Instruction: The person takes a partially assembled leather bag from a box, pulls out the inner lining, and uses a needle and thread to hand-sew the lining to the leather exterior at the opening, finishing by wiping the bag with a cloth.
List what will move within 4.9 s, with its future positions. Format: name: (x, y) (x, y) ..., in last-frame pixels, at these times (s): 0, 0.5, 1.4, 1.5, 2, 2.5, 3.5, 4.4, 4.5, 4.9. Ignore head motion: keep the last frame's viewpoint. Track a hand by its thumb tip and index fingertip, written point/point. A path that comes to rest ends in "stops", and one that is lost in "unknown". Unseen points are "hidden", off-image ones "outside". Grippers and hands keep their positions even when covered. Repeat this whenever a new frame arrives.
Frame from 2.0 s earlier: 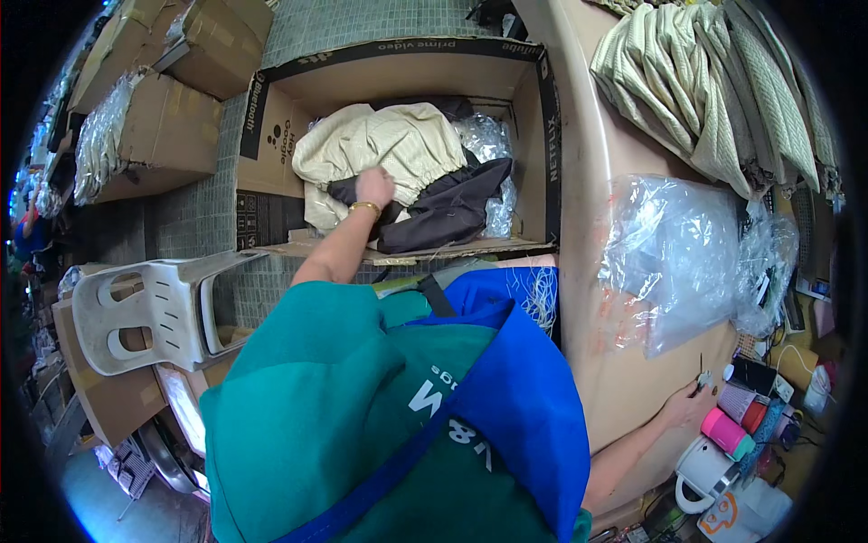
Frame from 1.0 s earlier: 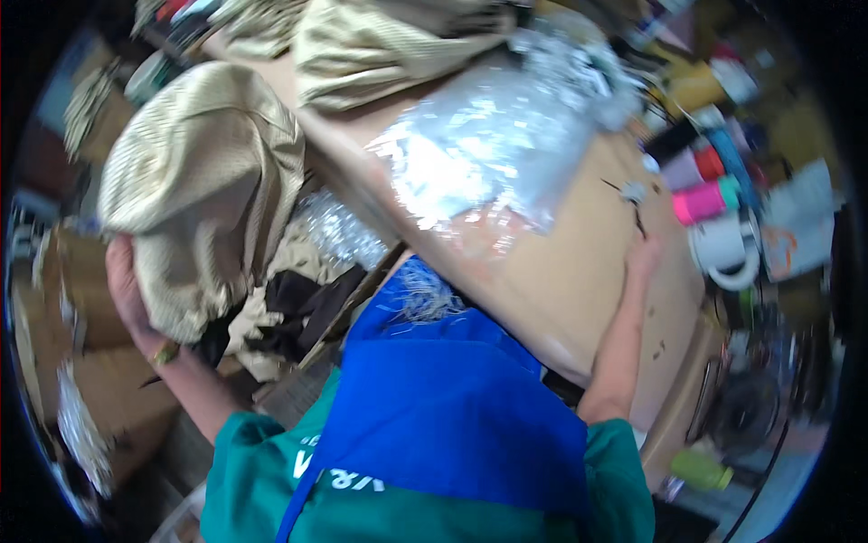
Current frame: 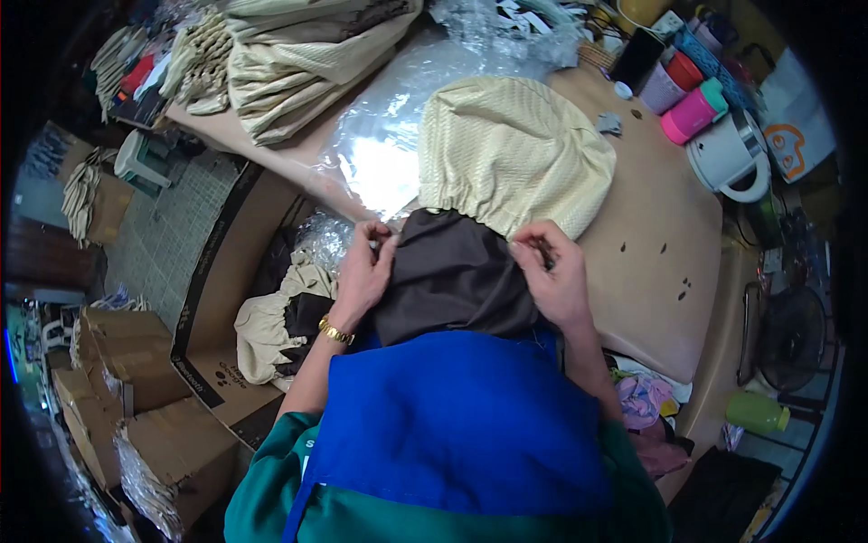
cream woven leather bag with dark brown lining: (488, 204) (502, 201) (514, 184) (518, 184) (516, 192) (529, 71) (489, 162) stops
black thread snips: (545, 252) (497, 244) (485, 227) (498, 222) (475, 86) (714, 69) (578, 228) (552, 242) (553, 244) (560, 269)
left hand: (394, 237)/(384, 234) (434, 269)/(415, 265) (443, 332)/(428, 311) (432, 333)/(416, 308) (446, 265)/(426, 252) (472, 260)/(462, 249) (492, 279)/(498, 247) (543, 261)/(552, 230) (543, 261)/(552, 232) (519, 229)/(519, 235)
right hand: (509, 251)/(521, 238) (462, 252)/(474, 231) (455, 226)/(467, 242) (469, 220)/(474, 237) (460, 89)/(488, 74) (686, 43)/(677, 46) (562, 227)/(563, 241) (552, 245)/(556, 247) (553, 247)/(557, 248) (544, 279)/(553, 260)

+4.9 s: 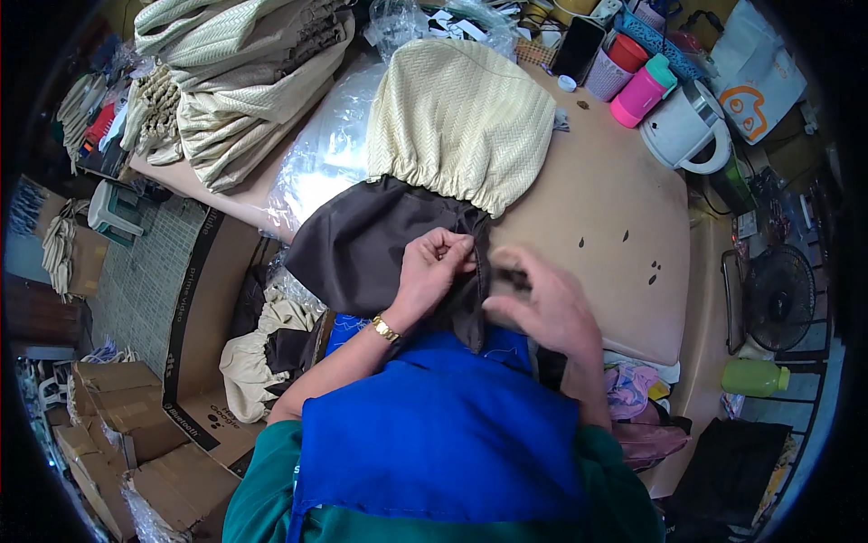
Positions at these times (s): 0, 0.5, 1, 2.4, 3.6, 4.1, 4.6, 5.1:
cream woven leather bag with dark brown lining: (434, 183) (429, 182) (430, 184) (407, 182) (422, 187) (449, 191) stops
black thread snips: (513, 277) (486, 246) (481, 242) (447, 252) (466, 261) (440, 228) (461, 217) (466, 227)
left hand: (471, 242)/(472, 248) (462, 236)/(465, 247) (472, 243)/(468, 254) (385, 253)/(396, 241) (380, 286)/(368, 294) (434, 299)/(425, 288) (416, 235)/(391, 223) (394, 235)/(380, 223)
right hand: (498, 289)/(505, 270) (502, 259)/(501, 234) (496, 251)/(496, 236) (423, 248)/(431, 245) (452, 277)/(452, 255) (429, 228)/(440, 227) (445, 217)/(449, 218) (450, 239)/(455, 222)

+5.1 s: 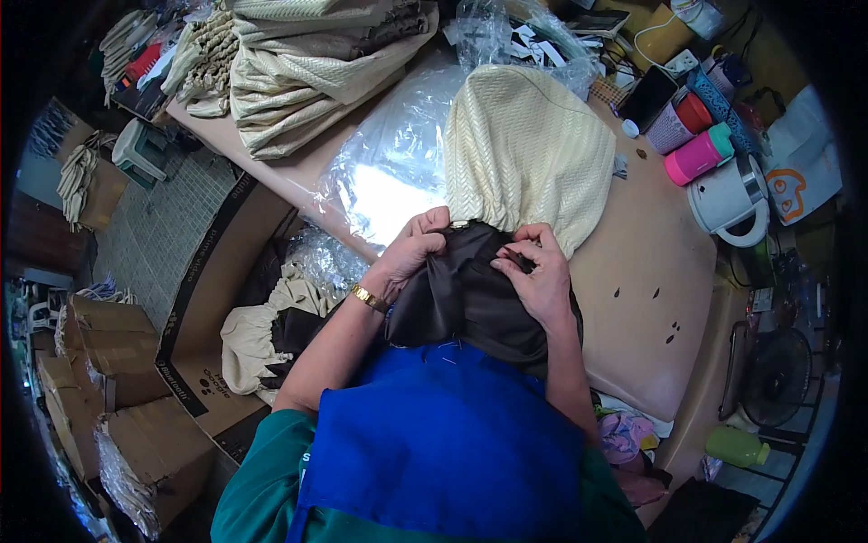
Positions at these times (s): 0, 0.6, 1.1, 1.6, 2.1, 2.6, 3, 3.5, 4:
black thread snips: (521, 258) (613, 224) (616, 229) (616, 229) (616, 229) (614, 237) (466, 250) (491, 236) (480, 244)
left hand: (443, 247)/(432, 233) (474, 247)/(451, 230) (439, 216)/(437, 229) (441, 227)/(435, 239) (440, 226)/(438, 231) (459, 252)/(459, 229) (452, 252)/(456, 227) (461, 249)/(456, 229) (452, 239)/(452, 231)
right hand: (498, 263)/(506, 247) (597, 232)/(617, 217) (489, 298)/(482, 272) (487, 253)/(490, 243) (590, 224)/(599, 215) (610, 225)/(605, 213) (464, 242)/(468, 236) (470, 232)/(479, 232) (467, 241)/(475, 232)

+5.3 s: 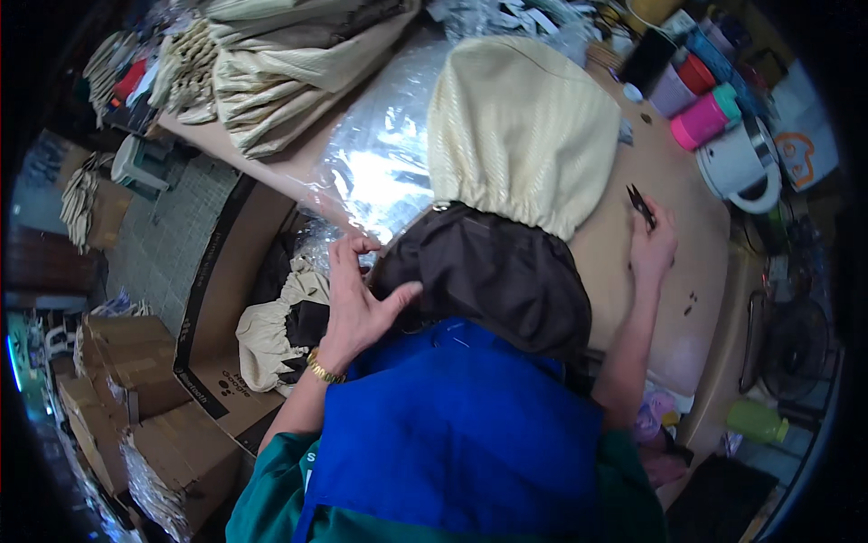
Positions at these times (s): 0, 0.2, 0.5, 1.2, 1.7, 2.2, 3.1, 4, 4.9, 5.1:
cream woven leather bag with dark brown lining: (502, 197) (500, 195) (516, 198) (533, 205) (582, 179) (626, 114) (582, 192) (575, 184) (563, 191) (572, 213)
left hand: (388, 265)/(377, 258) (371, 285)/(365, 278) (364, 249)/(354, 242) (529, 227)/(533, 202) (598, 177)/(599, 159) (674, 71)/(658, 60) (611, 94)/(592, 102) (590, 119)/(573, 104) (551, 166)/(583, 147) (571, 186)/(605, 153)
right hand: (632, 214)/(640, 199) (614, 273)/(617, 266) (627, 271)/(628, 268) (548, 334)/(556, 304) (565, 246)/(571, 212) (598, 164)/(595, 118) (586, 233)/(610, 175) (585, 231)/(577, 228) (570, 232)/(594, 162) (581, 253)/(611, 216)

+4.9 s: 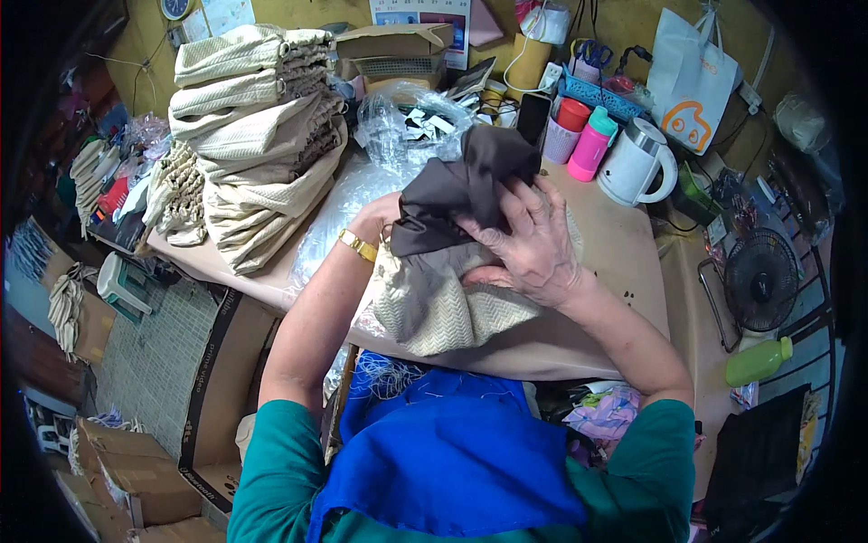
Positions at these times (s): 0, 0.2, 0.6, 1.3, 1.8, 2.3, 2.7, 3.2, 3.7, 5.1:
cream woven leather bag with dark brown lining: (464, 247) (470, 258) (458, 237) (471, 226) (472, 237) (490, 199) (501, 291) (471, 295) (503, 264) (397, 250)
black thread snips: (569, 255) (569, 255) (569, 255) (569, 255) (569, 255) hidden hidden hidden hidden (532, 286)
left hand: (455, 234)/(479, 214) (469, 242)/(490, 212) (478, 191)/(479, 149) (469, 191)/(487, 176) (472, 172)/(470, 159) (580, 231)/(589, 225) (514, 191)/(513, 177) (501, 198)/(500, 185) (482, 254)/(487, 174) (417, 326)/(422, 313)
right hand: (474, 272)/(465, 218) (483, 282)/(484, 246) (486, 263)/(486, 231) (499, 287)/(495, 268) (501, 331)/(533, 311) (513, 276)/(520, 278) (509, 270)/(505, 255) (505, 285)/(506, 281) (498, 287)/(496, 278) (541, 262)/(538, 266)

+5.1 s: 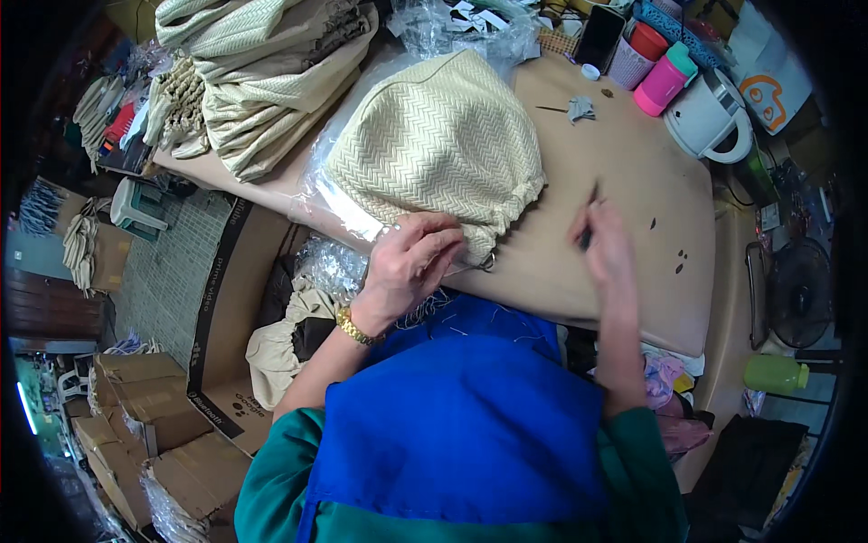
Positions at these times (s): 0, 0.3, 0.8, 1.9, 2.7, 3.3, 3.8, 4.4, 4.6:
cream woven leather bag with dark brown lining: (437, 152) (441, 145) (451, 141) (441, 152) stops
black thread snips: (589, 220) (534, 219) (535, 205) (510, 252) (525, 250) (494, 260) (483, 256) (500, 259) (562, 237)
left hand: (452, 248)/(461, 234) (463, 238)/(465, 215) (492, 240)/(483, 208) (451, 245)/(448, 258) (477, 272)/(481, 248) (463, 266)/(460, 263) (468, 270)/(465, 264) (477, 295)/(470, 287) (474, 332)/(477, 309)
right hand: (601, 194)/(595, 197) (491, 223)/(499, 226) (507, 198)/(509, 219) (504, 263)/(512, 239) (499, 249)/(520, 221) (499, 274)/(500, 251) (496, 272)/(496, 251) (503, 263)/(507, 244) (533, 242)/(547, 205)

